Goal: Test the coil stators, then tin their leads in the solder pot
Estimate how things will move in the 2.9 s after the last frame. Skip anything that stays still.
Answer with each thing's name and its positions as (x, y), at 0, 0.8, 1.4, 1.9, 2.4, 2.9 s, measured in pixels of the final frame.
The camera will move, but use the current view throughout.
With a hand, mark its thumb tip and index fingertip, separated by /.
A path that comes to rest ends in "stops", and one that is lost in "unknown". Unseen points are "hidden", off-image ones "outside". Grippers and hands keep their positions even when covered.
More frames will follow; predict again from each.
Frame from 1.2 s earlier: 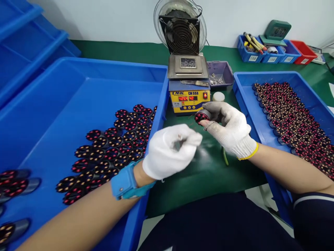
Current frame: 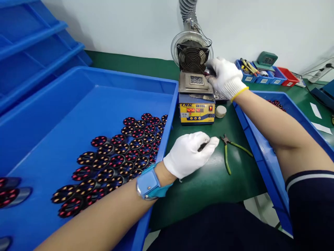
black coil stator with red windings: (209, 72) (201, 66) (198, 75) (199, 77) (202, 81) (205, 87)
left hand: (216, 141)/(206, 151) (217, 143)/(206, 154) (206, 124)/(202, 124) (211, 132)/(206, 136) (196, 113)/(192, 108) (205, 119)/(202, 117)
right hand: (209, 80)/(207, 69) (200, 74)/(199, 64) (198, 79)/(197, 70) (200, 80)/(199, 72) unknown

